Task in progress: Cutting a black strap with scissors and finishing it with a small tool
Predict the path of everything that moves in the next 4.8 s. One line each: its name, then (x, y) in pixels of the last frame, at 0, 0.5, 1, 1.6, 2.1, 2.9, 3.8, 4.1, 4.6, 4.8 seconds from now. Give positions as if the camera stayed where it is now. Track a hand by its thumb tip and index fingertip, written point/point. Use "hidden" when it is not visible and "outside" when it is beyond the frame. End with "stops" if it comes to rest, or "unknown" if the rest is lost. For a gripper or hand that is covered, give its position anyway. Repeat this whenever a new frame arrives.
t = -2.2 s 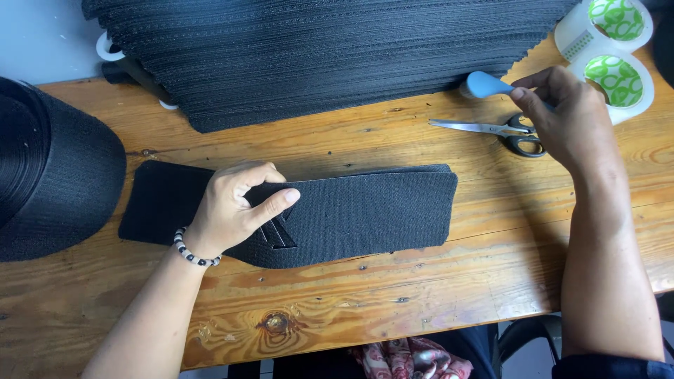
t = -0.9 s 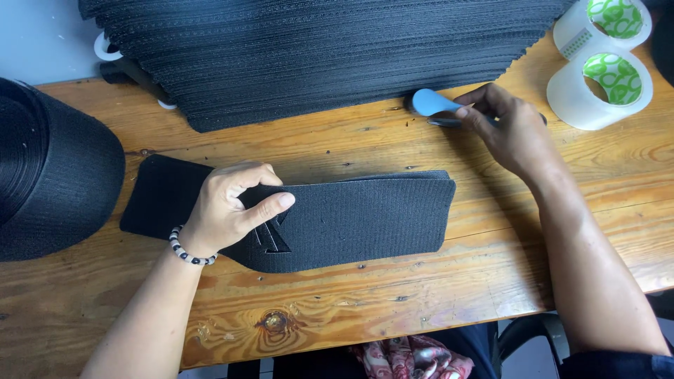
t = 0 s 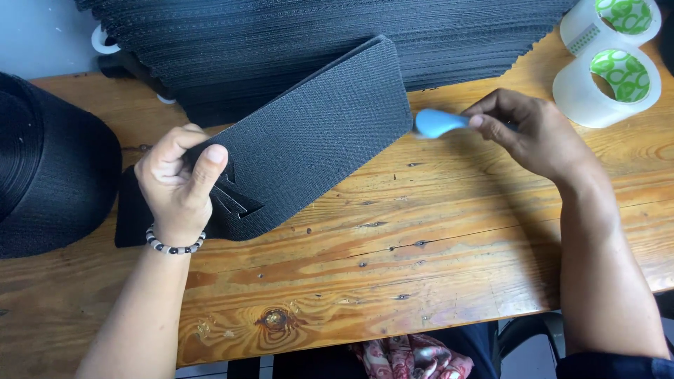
stack of black straps with a logo: (263, 168) (265, 172) (267, 172) (273, 178) (274, 184) (272, 181) (268, 178) (265, 177) stops
small light blue brush: (459, 122) (435, 252) (450, 169) (556, 67) (562, 60) (510, 95) (490, 91) (466, 97) (456, 103) (454, 116)
left hand: (217, 147)/(214, 154) (220, 149)/(216, 156) (224, 148)/(220, 156) (232, 152)/(225, 161) (240, 156)/(233, 164) (234, 155)/(227, 163) (228, 153)/(221, 160) (225, 152)/(218, 159) (220, 150)/(214, 159) (218, 150)/(213, 158)
right hand: (473, 122)/(467, 123) (445, 230)/(444, 238) (464, 179)/(462, 186) (579, 66)/(570, 65) (561, 73)/(572, 66) (512, 106)/(528, 102) (491, 98)/(501, 99) (471, 104)/(481, 100) (452, 108)/(465, 106) (464, 115)/(467, 118)

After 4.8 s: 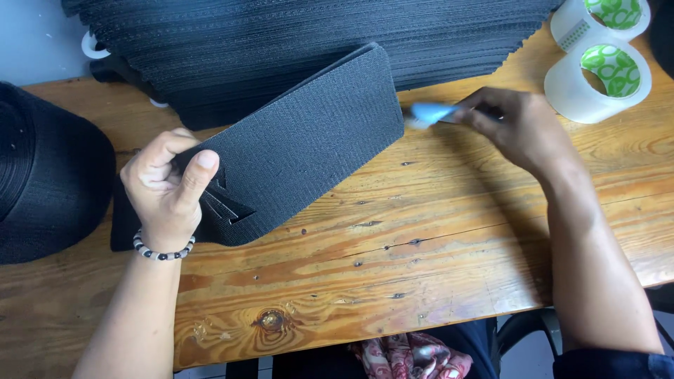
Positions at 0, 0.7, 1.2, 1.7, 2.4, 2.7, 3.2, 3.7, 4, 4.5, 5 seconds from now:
stack of black straps with a logo: (256, 175) (256, 176) (260, 181) (283, 210) (281, 212) (281, 213) (282, 210) (281, 210) stops
small light blue brush: (448, 113) (455, 159) (465, 218) (496, 86) (492, 82) (491, 91) stops
left hand: (210, 151)/(206, 159) (214, 152)/(209, 162) (222, 156)/(216, 163) (278, 186)/(268, 184) (298, 183)/(284, 182) (300, 183)/(285, 183) (297, 179)/(284, 181) (296, 178)/(283, 181) (294, 180)/(280, 184) (293, 183)/(277, 184) (292, 182)/(286, 173)
right hand: (456, 112)/(460, 115) (469, 162)/(458, 161) (486, 202)/(480, 212) (510, 86)/(508, 95) (498, 91)/(503, 76) (494, 103)/(496, 85) (450, 130)/(447, 130) (453, 150)/(454, 152) (462, 135)/(467, 135) (422, 170)/(418, 144) (422, 163)/(419, 143)

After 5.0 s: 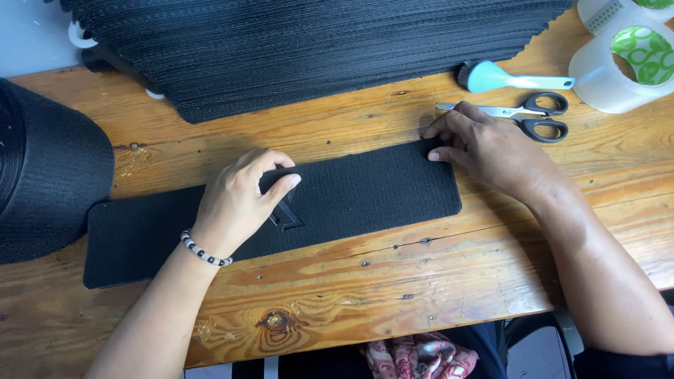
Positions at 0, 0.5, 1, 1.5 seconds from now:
left hand: (295, 179)/(289, 169) (297, 181)/(289, 169) (304, 184)/(305, 169) (330, 232)/(334, 182)
right hand: (433, 157)/(430, 136) (435, 156)/(434, 140) (443, 151)/(429, 139) (463, 130)/(456, 118)

